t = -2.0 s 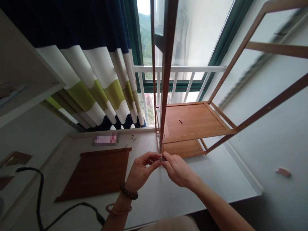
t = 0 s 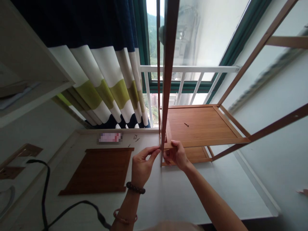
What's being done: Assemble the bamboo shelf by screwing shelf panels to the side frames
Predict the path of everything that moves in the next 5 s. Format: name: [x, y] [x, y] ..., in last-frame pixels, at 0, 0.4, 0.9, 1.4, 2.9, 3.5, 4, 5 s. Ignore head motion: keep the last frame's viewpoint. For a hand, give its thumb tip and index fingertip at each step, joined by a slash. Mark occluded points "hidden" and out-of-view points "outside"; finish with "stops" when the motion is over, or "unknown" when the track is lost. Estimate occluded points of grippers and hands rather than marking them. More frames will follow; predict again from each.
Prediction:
L-shaped hex key: [158, 149] [156, 148] [157, 147] [156, 157] [157, 150] [158, 155] stops

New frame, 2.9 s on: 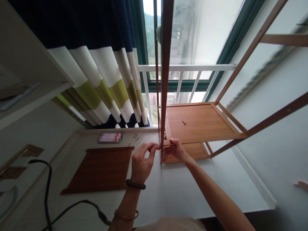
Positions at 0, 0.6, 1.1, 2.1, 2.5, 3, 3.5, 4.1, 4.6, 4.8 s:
L-shaped hex key: [157, 146] [158, 152] [157, 150] [157, 151] [156, 140] [156, 153] [157, 152] [157, 151] [157, 147] [156, 143]
left hand: [157, 149]/[158, 147] [157, 146]/[156, 146] [157, 146]/[158, 146] [157, 146]/[157, 149] [157, 145]/[155, 135] [158, 153]/[157, 158] unknown

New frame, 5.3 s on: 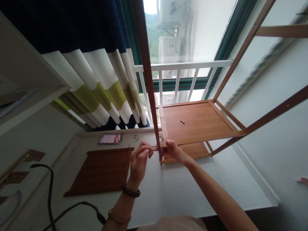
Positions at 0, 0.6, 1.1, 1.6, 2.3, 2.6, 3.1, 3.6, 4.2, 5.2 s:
L-shaped hex key: [153, 148] [154, 140] [153, 147] [154, 139] [153, 146] [154, 139] [153, 146] [153, 145] [155, 142] [143, 157]
left hand: [146, 148]/[154, 151] [153, 138]/[156, 142] [146, 154]/[158, 154] [151, 136]/[156, 139] [146, 144]/[156, 150] [151, 137]/[156, 140] [152, 153]/[156, 152] [151, 147]/[155, 148] [156, 144]/[157, 146] [145, 161]/[145, 162]
right hand: [166, 140]/[162, 149] [166, 140]/[161, 150] [166, 140]/[161, 148] [166, 139]/[160, 148] [166, 139]/[160, 149] [166, 140]/[159, 149] [166, 140]/[160, 150] [166, 140]/[161, 150] [166, 141]/[159, 149] [179, 145]/[181, 151]

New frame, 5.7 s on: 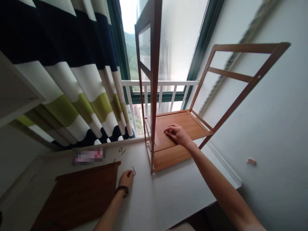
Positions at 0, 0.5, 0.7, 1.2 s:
small dark screw: [165, 132] [156, 148] [151, 155] [137, 178]
left hand: [134, 171]/[134, 173] [144, 148]/[145, 147] [144, 152]/[146, 149] [140, 175]/[144, 175]
right hand: [166, 133]/[164, 131] [166, 133]/[165, 132] [170, 136]/[166, 133] [142, 185]/[141, 185]

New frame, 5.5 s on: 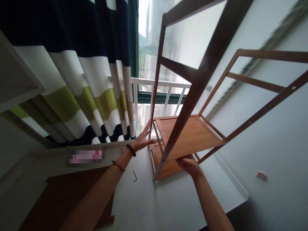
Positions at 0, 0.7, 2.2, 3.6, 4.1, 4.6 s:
bamboo shelf frame with two panels: [187, 135] [190, 135] [189, 135] [189, 133] [180, 131] [183, 131]
left hand: [157, 142]/[152, 120] [163, 160]/[155, 125] [162, 158]/[157, 132] [157, 132]/[157, 124] unknown
right hand: [177, 158]/[178, 149] [178, 150]/[178, 162] [181, 152]/[176, 159] [227, 128]/[213, 126] [225, 130]/[211, 126] [223, 136]/[213, 132]

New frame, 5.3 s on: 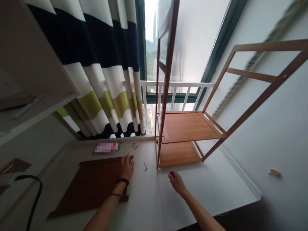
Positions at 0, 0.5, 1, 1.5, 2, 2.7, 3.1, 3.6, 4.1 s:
small dark screw: [128, 154] [128, 154] [128, 154] [128, 154] [128, 154] [130, 154] [151, 160] [156, 166] [158, 168]
left hand: [134, 160]/[133, 156] [105, 181]/[97, 179] [105, 190]/[95, 186] [105, 190]/[95, 186] [121, 170]/[119, 164] [131, 154]/[133, 155] [149, 159]/[152, 160] [155, 166]/[158, 165] [156, 167]/[158, 165]
right hand: [169, 174]/[170, 176] [147, 180]/[146, 183] [133, 184]/[132, 187] [132, 188]/[132, 190] [142, 179]/[141, 177] [158, 174]/[160, 178] [163, 167]/[164, 170] [165, 164]/[162, 167] [165, 164]/[162, 166]

